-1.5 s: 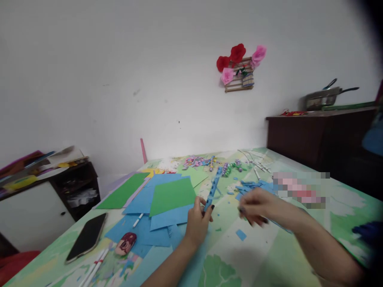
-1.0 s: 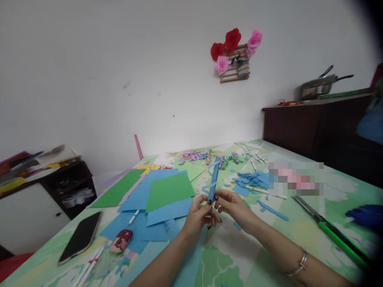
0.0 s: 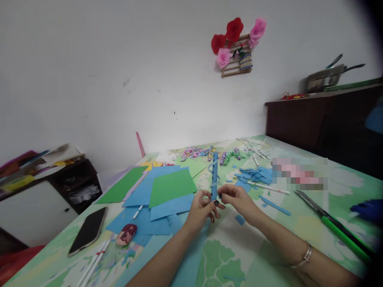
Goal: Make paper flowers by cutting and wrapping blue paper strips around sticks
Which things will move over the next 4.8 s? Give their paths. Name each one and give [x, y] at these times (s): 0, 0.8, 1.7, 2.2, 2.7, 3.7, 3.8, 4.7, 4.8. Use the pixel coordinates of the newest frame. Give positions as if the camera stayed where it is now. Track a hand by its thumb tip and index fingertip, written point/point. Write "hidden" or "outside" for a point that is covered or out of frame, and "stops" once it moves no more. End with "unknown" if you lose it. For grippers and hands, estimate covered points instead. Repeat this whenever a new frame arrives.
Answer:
blue dotted paper tube with spiral strip: [215, 178] [214, 177] [212, 176] [208, 176] [212, 177] [206, 178] [206, 178] [217, 179] [219, 179]
left hand: [218, 200]/[211, 199] [216, 198]/[211, 195] [215, 198]/[209, 197] [213, 197]/[207, 196] [217, 200]/[208, 196] [218, 206]/[211, 198] [218, 206]/[212, 198] [221, 208]/[218, 201] [214, 200]/[219, 198]
right hand: [221, 198]/[219, 195] [217, 195]/[216, 195] [247, 172]/[248, 174] [214, 210]/[214, 209] [217, 201]/[217, 202] stops

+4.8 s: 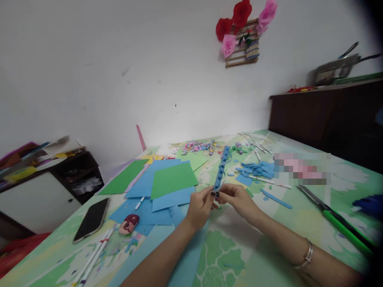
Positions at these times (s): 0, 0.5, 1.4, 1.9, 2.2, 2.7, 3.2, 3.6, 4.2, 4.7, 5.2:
blue dotted paper tube with spiral strip: [221, 172] [225, 174] [222, 184] [234, 189] [228, 187] [203, 181] [199, 178] [202, 181] [201, 179] [203, 181] [208, 185]
left hand: [217, 193]/[221, 191] [214, 188]/[219, 189] [217, 197]/[220, 194] [208, 199]/[213, 199] [209, 199]/[214, 200] [210, 184]/[212, 182] [206, 182]/[207, 176] [210, 187]/[210, 180] [205, 183]/[206, 179] [207, 184]/[209, 180] [213, 189]/[213, 183]
right hand: [218, 195]/[218, 198] [219, 198]/[217, 198] [222, 202]/[217, 201] [251, 188]/[243, 181] [249, 193]/[243, 191] [216, 199]/[217, 197] [218, 194]/[213, 191] [215, 201]/[212, 191] [216, 195]/[215, 191] [216, 203]/[212, 190] [215, 201]/[212, 191]

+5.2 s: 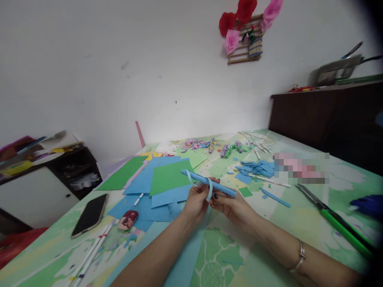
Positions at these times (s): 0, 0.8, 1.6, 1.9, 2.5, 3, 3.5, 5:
blue dotted paper tube with spiral strip: [208, 183] [202, 176] [201, 176] [204, 177] [204, 176] [208, 170] stops
left hand: [214, 186]/[213, 180] [205, 180]/[207, 175] [205, 180]/[206, 175] [208, 183]/[209, 178] [208, 182]/[209, 177] [218, 195]/[215, 184] [216, 190]/[215, 183] [215, 189]/[212, 182]
right hand: [215, 198]/[212, 189] [217, 191]/[213, 190] [216, 194]/[213, 192] [217, 193]/[214, 191] [213, 202]/[213, 191] [216, 195]/[218, 188] stops

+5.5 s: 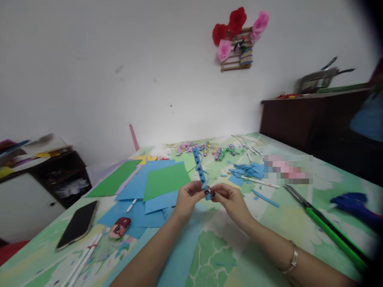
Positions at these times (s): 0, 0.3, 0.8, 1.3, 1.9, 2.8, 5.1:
blue dotted paper tube with spiral strip: [201, 173] [199, 172] [200, 173] [200, 174] [197, 177] [198, 179] [196, 180]
blue hot glue gun: [357, 206] [357, 206] [370, 213] outside [257, 220] [257, 224] hidden
left hand: [208, 192]/[206, 184] [207, 189]/[204, 181] [208, 190]/[206, 182] [209, 191]/[208, 183] [207, 194]/[207, 184] [209, 200]/[210, 191] [208, 199]/[208, 190]
right hand: [212, 193]/[211, 190] [272, 206]/[267, 198] [372, 217]/outside [354, 195]/[336, 203] [248, 232]/[242, 239] [250, 237]/[249, 254] unknown

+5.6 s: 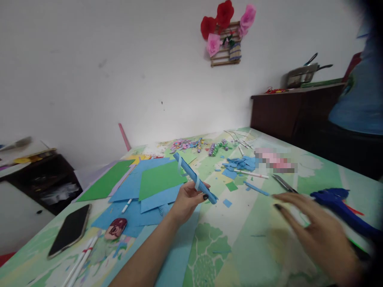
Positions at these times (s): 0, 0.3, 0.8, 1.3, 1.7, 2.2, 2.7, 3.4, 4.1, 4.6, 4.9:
blue dotted paper tube with spiral strip: [194, 178] [196, 179] [199, 181] [200, 180] [201, 179] [201, 178] [203, 176] [205, 168] [205, 171] [195, 183] [192, 188]
left hand: [208, 197]/[207, 189] [209, 198]/[209, 190] [212, 201]/[211, 191] [212, 201]/[211, 192] [212, 199]/[211, 191] [212, 198]/[211, 190] [214, 195]/[206, 192] [209, 191]/[208, 187] [210, 191]/[207, 190] [182, 171]/[186, 168] [181, 172]/[184, 168]
right hand: [280, 208]/[275, 198] [225, 207]/[221, 203] [226, 205]/[220, 205] [225, 210]/[217, 206] [226, 214]/[215, 204] [224, 213]/[214, 199] [219, 206]/[216, 198] [209, 192]/[210, 193] [209, 194]/[209, 195] [208, 205]/[205, 205] [207, 208]/[204, 209]

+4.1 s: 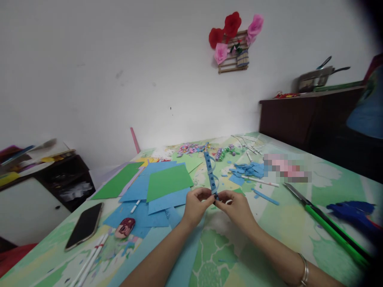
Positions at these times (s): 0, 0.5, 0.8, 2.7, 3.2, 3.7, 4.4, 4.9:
blue dotted paper tube with spiral strip: [211, 175] [201, 188] [199, 193] hidden hidden [218, 185] [220, 180] [221, 172]
left hand: [216, 197]/[213, 196] [189, 175]/[193, 172] [188, 176]/[191, 172] [194, 186]/[194, 187] unknown
right hand: [215, 199]/[215, 201] [214, 210]/[211, 210] [214, 214]/[210, 215] unknown

